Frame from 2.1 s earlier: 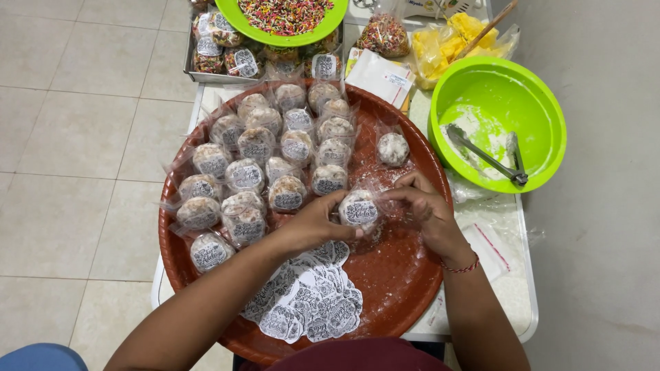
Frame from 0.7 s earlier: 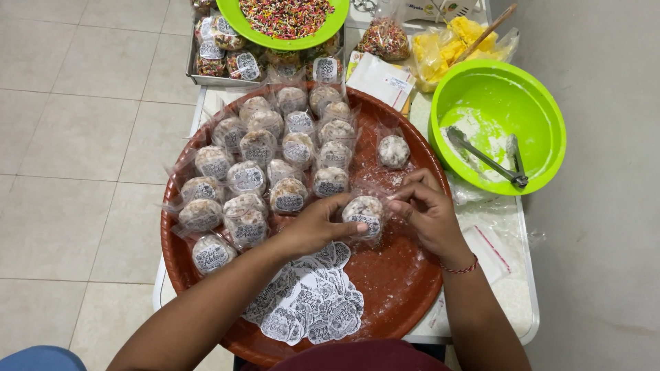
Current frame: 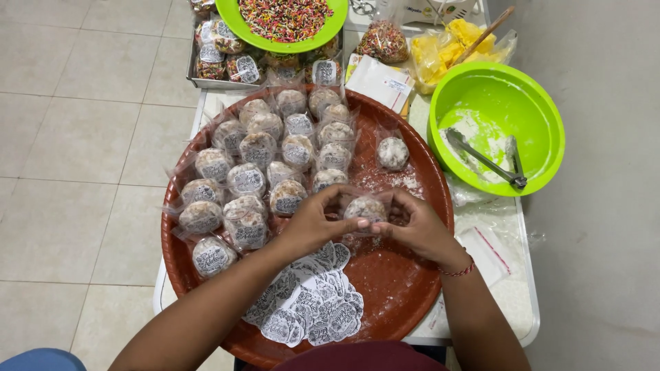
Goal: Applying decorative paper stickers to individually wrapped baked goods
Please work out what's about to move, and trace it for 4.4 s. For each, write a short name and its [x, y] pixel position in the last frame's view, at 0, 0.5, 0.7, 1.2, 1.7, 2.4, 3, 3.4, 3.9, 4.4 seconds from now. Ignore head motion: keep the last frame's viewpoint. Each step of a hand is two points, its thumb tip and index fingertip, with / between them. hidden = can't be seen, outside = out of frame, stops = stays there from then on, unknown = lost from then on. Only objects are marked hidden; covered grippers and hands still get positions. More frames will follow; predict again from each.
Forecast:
wrapped sugared doughnut with sticker: [365, 213] [337, 189] [263, 154] [224, 163] [222, 165] stops
bunch of printed paper stickers: [310, 295] [310, 295] [310, 295] [310, 295] [310, 295] [310, 295] [310, 295] [310, 295] [310, 295] [294, 298]
left hand: [358, 226]/[356, 204] [333, 195]/[331, 181] [258, 157]/[253, 142] [216, 156]/[206, 130] [263, 172]/[259, 168] [364, 220]/[351, 221] [357, 214]/[346, 215] [356, 212]/[348, 214] [365, 241]/[362, 231] [305, 175]/[299, 176]
right hand: [373, 228]/[373, 206] [380, 222]/[375, 199] [383, 214]/[378, 195] [378, 209]/[376, 201] [374, 216]/[371, 206] [344, 326]/[339, 295] [344, 313]/[346, 303] [365, 297]/[350, 292] [362, 246]/[357, 245] [297, 326]/[272, 287]

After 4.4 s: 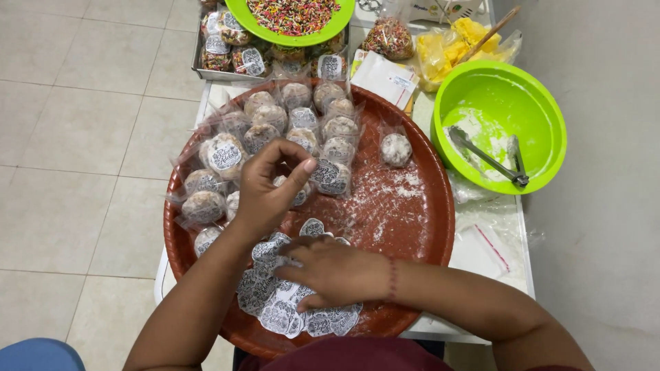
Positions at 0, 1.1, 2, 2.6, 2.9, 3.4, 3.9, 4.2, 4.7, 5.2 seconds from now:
wrapped sugared doughnut without sticker: [396, 149] [396, 149] [396, 151] [368, 199] [358, 182] [335, 159] stops
bunch of printed paper stickers: [300, 286] [384, 233] [399, 236] [399, 236] [399, 236] [389, 224] [377, 236] [387, 229] [388, 219] [388, 220]
left hand: [311, 165]/[305, 166] [322, 175]/[317, 176] [331, 184]/[327, 184] [364, 233]/[362, 228] [358, 215]/[356, 215] [339, 194]/[336, 191] stops
right hand: [301, 316]/[276, 278] [384, 279]/[368, 265] [401, 140]/[401, 129] [375, 197]/[379, 188] [402, 194]/[407, 177] [388, 242]/[402, 191] [394, 244]/[397, 226] [403, 237]/[400, 224] [395, 229]/[397, 215] [394, 230]/[393, 212]

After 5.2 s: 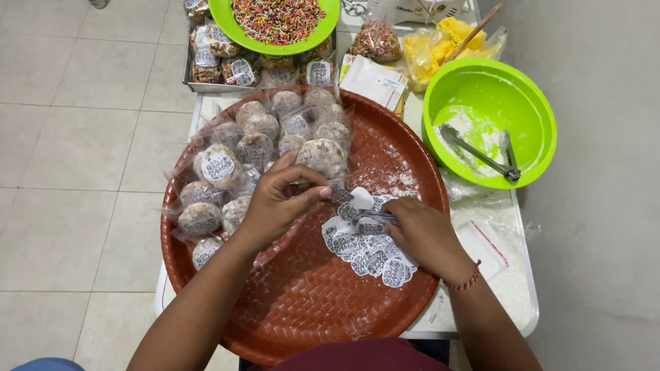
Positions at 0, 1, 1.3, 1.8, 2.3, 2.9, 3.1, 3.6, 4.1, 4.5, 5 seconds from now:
bunch of printed paper stickers: [377, 218] [455, 198] [487, 234] [471, 240] [470, 234] stops
bunch of printed paper stickers: [369, 250] [369, 250] [369, 250] [369, 250] [374, 236] [368, 237] [373, 235] [380, 238] [383, 247] [378, 253] [378, 255]
right hand: [387, 228]/[385, 211] [453, 210]/[456, 193] [480, 237]/[492, 218] [471, 238]/[477, 216] [385, 234]/[385, 207] [351, 251]/[350, 204] [359, 273]/[335, 238] [381, 261]/[366, 212] [374, 250]/[369, 195] [385, 269]/[374, 228] [384, 259]/[381, 239]

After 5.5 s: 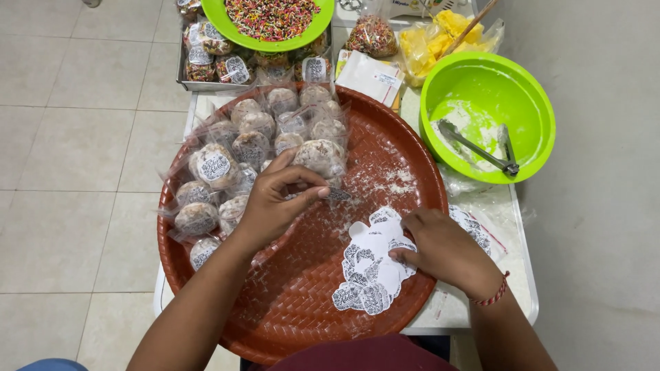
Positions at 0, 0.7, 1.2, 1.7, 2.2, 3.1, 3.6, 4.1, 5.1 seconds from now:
bunch of printed paper stickers: [378, 258] [373, 263] [363, 268] [362, 276] [370, 278] [368, 254] [372, 242] [399, 223] [468, 228]
right hand: [396, 256]/[407, 229] [372, 277]/[386, 222] [360, 307]/[357, 224] [359, 303]/[349, 229] [370, 309]/[356, 272] [387, 251]/[365, 237] [400, 247]/[379, 235] [410, 236]/[402, 229] [470, 233]/[474, 200]

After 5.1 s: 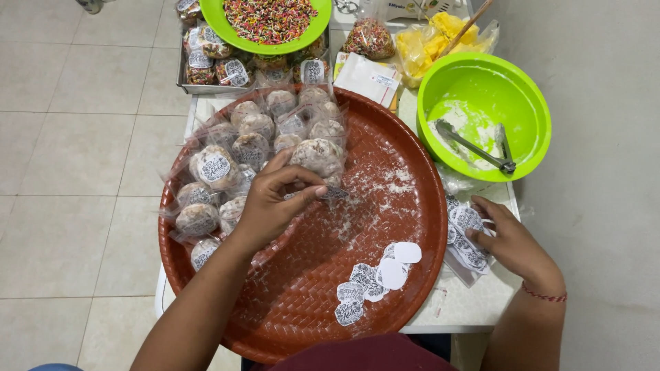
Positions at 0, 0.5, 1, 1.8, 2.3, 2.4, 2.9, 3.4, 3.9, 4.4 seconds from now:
wrapped sugared doughnut without sticker: [318, 159] [317, 157] [317, 157] [332, 180] [328, 185] [346, 201] [373, 224] stops
bunch of printed paper stickers: [466, 227] [451, 210] stops
small bunch of paper stickers: [374, 280] [374, 280] [388, 262] [394, 229] [396, 219] [396, 219] [383, 203] stops
single printed paper sticker: [336, 193] [336, 192] [336, 192] [361, 217] [361, 225] [373, 242] hidden hidden hidden hidden
wrapped sugared doughnut with sticker: [313, 99] [313, 99] [313, 99] [313, 99] [313, 99] [313, 99] [313, 99] [274, 100] [319, 100] [337, 104]
wrapped sugared doughnut with sticker: [325, 111] [325, 111] [325, 111] [325, 111] [325, 111] [325, 111] [325, 111] [291, 107] [337, 109] [358, 114]
wrapped sugared doughnut with sticker: [327, 131] [327, 131] [327, 131] [327, 131] [327, 131] [327, 131] [327, 131] [285, 117] [329, 124] [338, 142]
left hand: [321, 193]/[320, 189] [322, 190]/[320, 188] [319, 190]/[318, 188] [343, 218]/[341, 218] [341, 225]/[338, 224] [356, 244]/[357, 237] [375, 255]/[376, 249] [377, 265]/[376, 256] stops
right hand: [468, 232]/[472, 199] [408, 255]/[410, 243] [380, 281]/[366, 271] [402, 231]/[394, 217] [401, 216]/[393, 201] [401, 204]/[399, 194] [327, 114]/[327, 99] [296, 109]/[286, 95] [345, 99]/[343, 92] [361, 100]/[358, 80]

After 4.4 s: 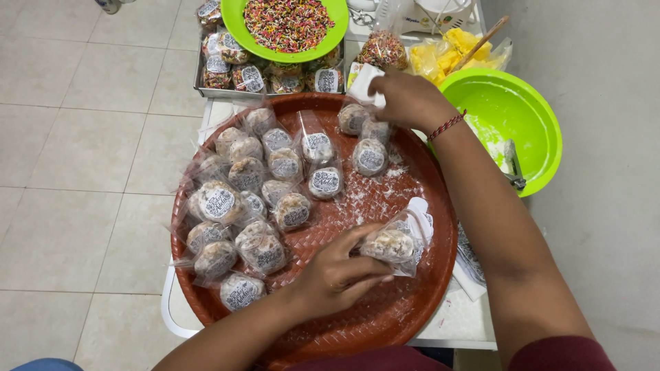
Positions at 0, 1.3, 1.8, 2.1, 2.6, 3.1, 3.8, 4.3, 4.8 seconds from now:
wrapped sugared doughnut without sticker: [389, 245] [383, 243] [394, 258] [385, 242] [331, 196] [388, 250] stops
wrapped sugared doughnut with sticker: [318, 147] [407, 159] [405, 154] stops
wrapped sugared doughnut with sticker: [325, 182] [325, 182] [325, 182] [328, 183] [399, 179] stops
wrapped sugared doughnut with sticker: [260, 122] [260, 122] [260, 122] [260, 122] [260, 122] [260, 122] [267, 123] [324, 108] [326, 109]
wrapped sugared doughnut with sticker: [276, 141] [276, 141] [276, 141] [276, 141] [276, 141] [276, 141] [282, 143] [327, 127] [323, 133]
wrapped sugared doughnut with sticker: [284, 164] [284, 164] [284, 164] [284, 164] [284, 164] [284, 164] [285, 165] [323, 146] [335, 148]
left hand: [393, 280]/[389, 271] [387, 279]/[388, 269] [396, 292]/[396, 285] [389, 274]/[391, 265] [346, 230]/[345, 222] [388, 284]/[387, 275] [386, 293]/[386, 282] stops
right hand: [377, 116]/[376, 96] [417, 138]/[418, 134] [357, 138]/[350, 130] [334, 160]/[340, 156] [411, 170]/[420, 165] [323, 147]/[318, 124] [281, 137]/[275, 129] [339, 108]/[337, 102] [361, 119]/[348, 99]

